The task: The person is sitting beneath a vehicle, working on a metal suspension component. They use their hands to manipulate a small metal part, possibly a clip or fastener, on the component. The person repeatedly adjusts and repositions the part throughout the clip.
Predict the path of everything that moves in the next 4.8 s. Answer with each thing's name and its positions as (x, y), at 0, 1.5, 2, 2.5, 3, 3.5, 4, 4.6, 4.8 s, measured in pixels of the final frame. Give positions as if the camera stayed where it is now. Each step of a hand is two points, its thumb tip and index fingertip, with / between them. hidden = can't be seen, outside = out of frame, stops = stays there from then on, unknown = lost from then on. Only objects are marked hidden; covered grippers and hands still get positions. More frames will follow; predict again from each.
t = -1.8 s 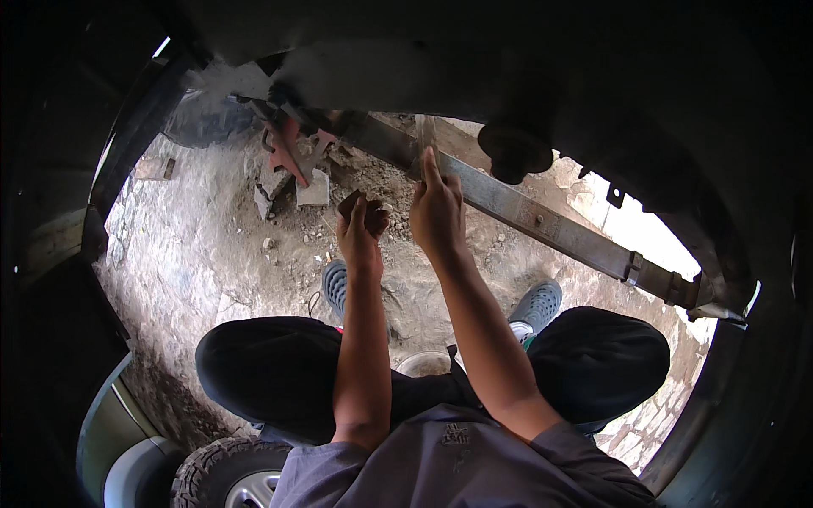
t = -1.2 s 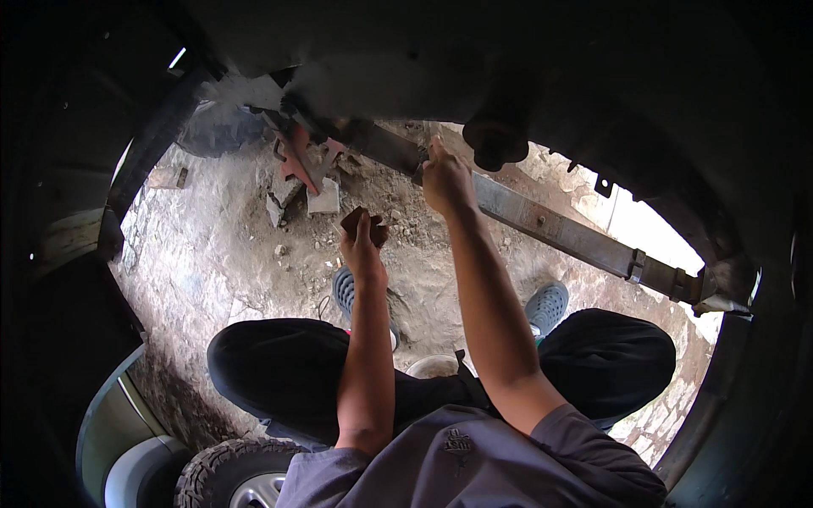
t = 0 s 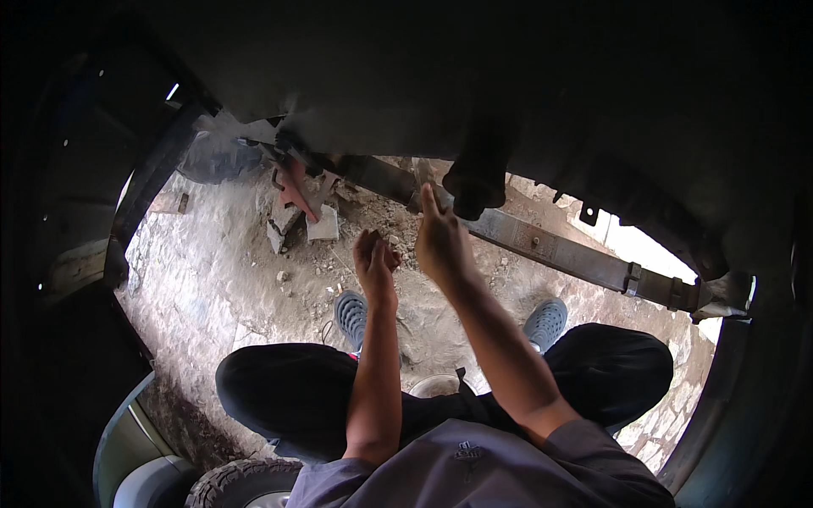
wooden-handled wire brush: (423, 178) (439, 282) (439, 285) (441, 284) (445, 282) (455, 277) stops
small reddish-brown sandpaper piece: (370, 241) (406, 205) (406, 203) (402, 215) (388, 218) (400, 214) (395, 215) (416, 225) (414, 223)
left hand: (378, 238)/(375, 232) (409, 204)/(407, 203) (408, 199)/(404, 200) (405, 219)/(402, 222) (414, 215)/(399, 214) (428, 208)/(401, 199) (400, 218)/(401, 210) (418, 227)/(417, 218) (413, 224)/(410, 217)
right hand: (423, 222)/(431, 186) (441, 317)/(445, 288) (440, 316)/(443, 289) (444, 317)/(448, 292) (447, 218)/(445, 210) (437, 200)/(437, 179) (429, 204)/(440, 177) (425, 231)/(428, 221) (422, 216)/(419, 223)

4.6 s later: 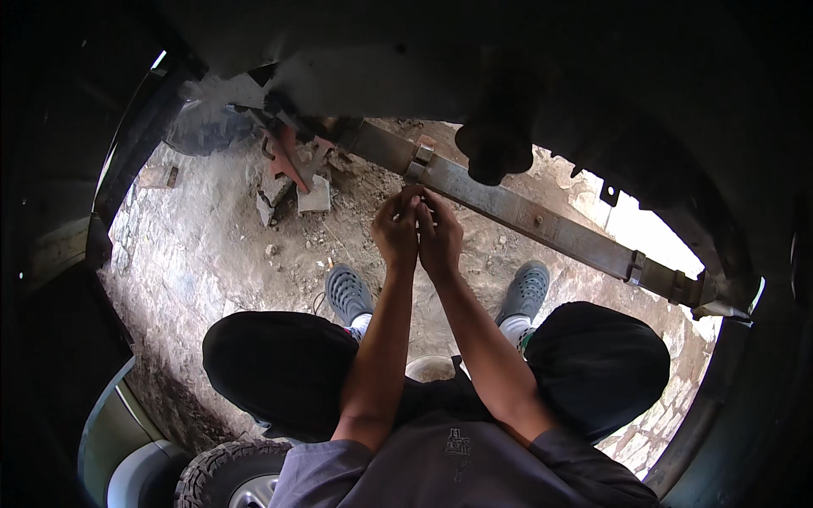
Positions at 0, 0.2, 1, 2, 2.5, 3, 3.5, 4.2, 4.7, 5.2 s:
small reddish-brown sandpaper piece: (410, 197) (408, 195) (396, 168) (402, 157) (399, 160) (401, 160) (397, 164) stops
left hand: (413, 199)/(412, 191) (407, 196)/(404, 188) (405, 174)/(402, 172) (403, 162)/(397, 162) (401, 164)/(394, 165) (402, 166)/(396, 167) (401, 170)/(394, 173) (403, 168)/(397, 171) (402, 170)/(394, 175) (402, 175)/(395, 176)
right hand: (420, 204)/(424, 194) (417, 188)/(413, 196) (444, 180)/(440, 182) (440, 181)/(432, 187) stops

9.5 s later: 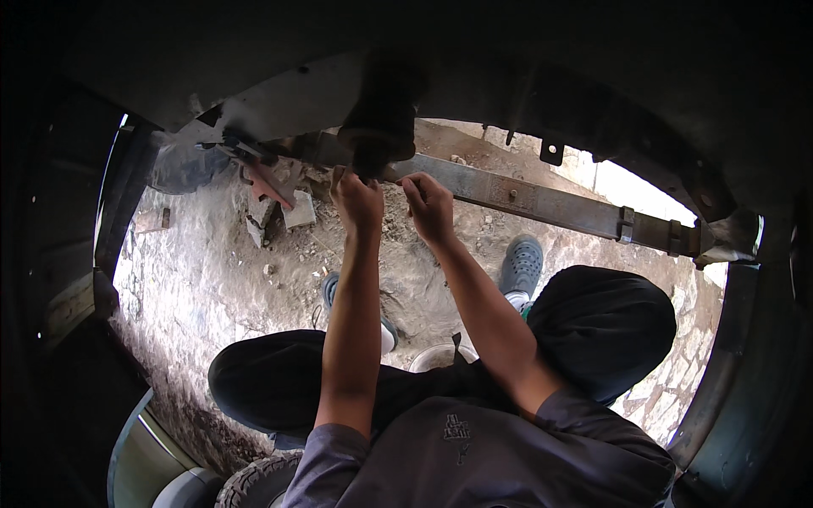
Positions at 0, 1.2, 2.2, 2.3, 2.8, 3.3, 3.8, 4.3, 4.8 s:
small reddish-brown sandpaper piece: (363, 178) (367, 176) (366, 170) (365, 175) (364, 173) (364, 171) (363, 174) (361, 174) (349, 202)
left hand: (365, 178)/(362, 165) (368, 180)/(360, 167) (369, 174)/(362, 171) (370, 181)/(362, 178) (368, 179)/(360, 178) (367, 174)/(361, 173) (367, 177)/(360, 175) (365, 179)/(360, 176) (360, 199)/(354, 206)

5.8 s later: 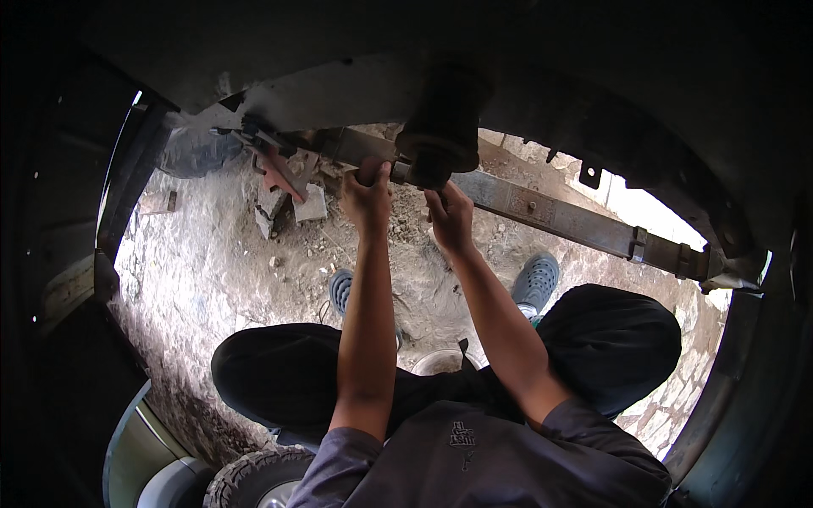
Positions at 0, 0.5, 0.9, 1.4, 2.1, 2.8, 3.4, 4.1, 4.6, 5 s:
small reddish-brown sandpaper piece: (371, 169) (368, 164) (369, 167) (369, 164) (367, 184) (383, 194) (383, 202) (377, 210) (388, 204) (385, 212)
left hand: (390, 165)/(368, 175) (385, 157)/(356, 163) (383, 163)/(359, 173) (382, 165)/(362, 173) (379, 182)/(365, 191) (390, 217)/(379, 196) (373, 216)/(367, 204) (370, 213)/(364, 212) (384, 213)/(380, 215) (387, 218)/(375, 210)
right hand: (427, 188)/(426, 191) (423, 188)/(421, 190) (424, 193)/(422, 195) (424, 199)/(424, 199) (408, 202)/(409, 196) (387, 192)/(385, 188) (383, 193)/(378, 189) (383, 203)/(381, 192) (389, 197)/(389, 194) (382, 199)/(384, 198)

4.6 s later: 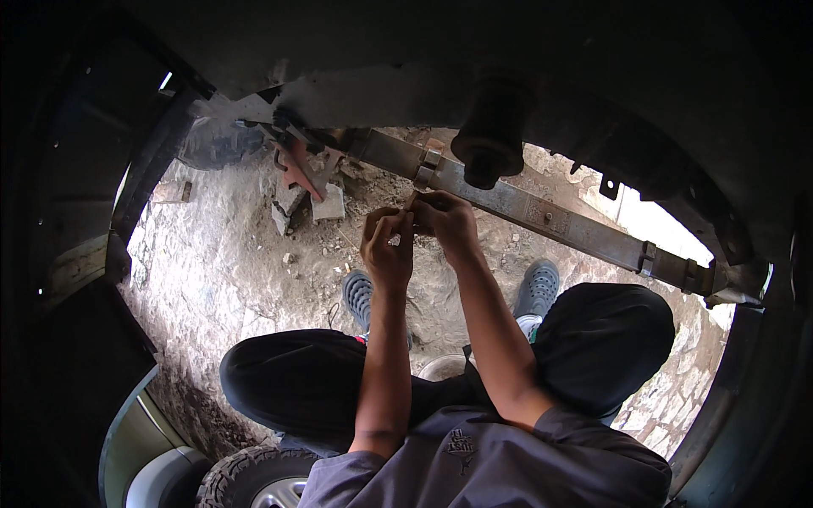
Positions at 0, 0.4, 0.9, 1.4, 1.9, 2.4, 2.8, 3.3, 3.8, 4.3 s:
small reddish-brown sandpaper piece: (412, 207) (408, 215) (413, 215) (406, 182) (401, 177) (400, 170) (397, 174) (395, 177) (394, 186) (396, 177)
left hand: (408, 216)/(404, 217) (410, 220)/(399, 212) (412, 223)/(410, 216) (396, 185)/(404, 197) (406, 168)/(401, 182) (406, 163)/(398, 179) (406, 165)/(395, 180) (402, 166)/(396, 182) (405, 174)/(399, 189) (404, 167)/(398, 186)
right hand: (413, 200)/(413, 198) (407, 202)/(408, 201) (412, 208)/(414, 207) (425, 185)/(422, 182) (436, 186)/(431, 180) (439, 186)/(433, 180) (454, 187)/(448, 182) stops

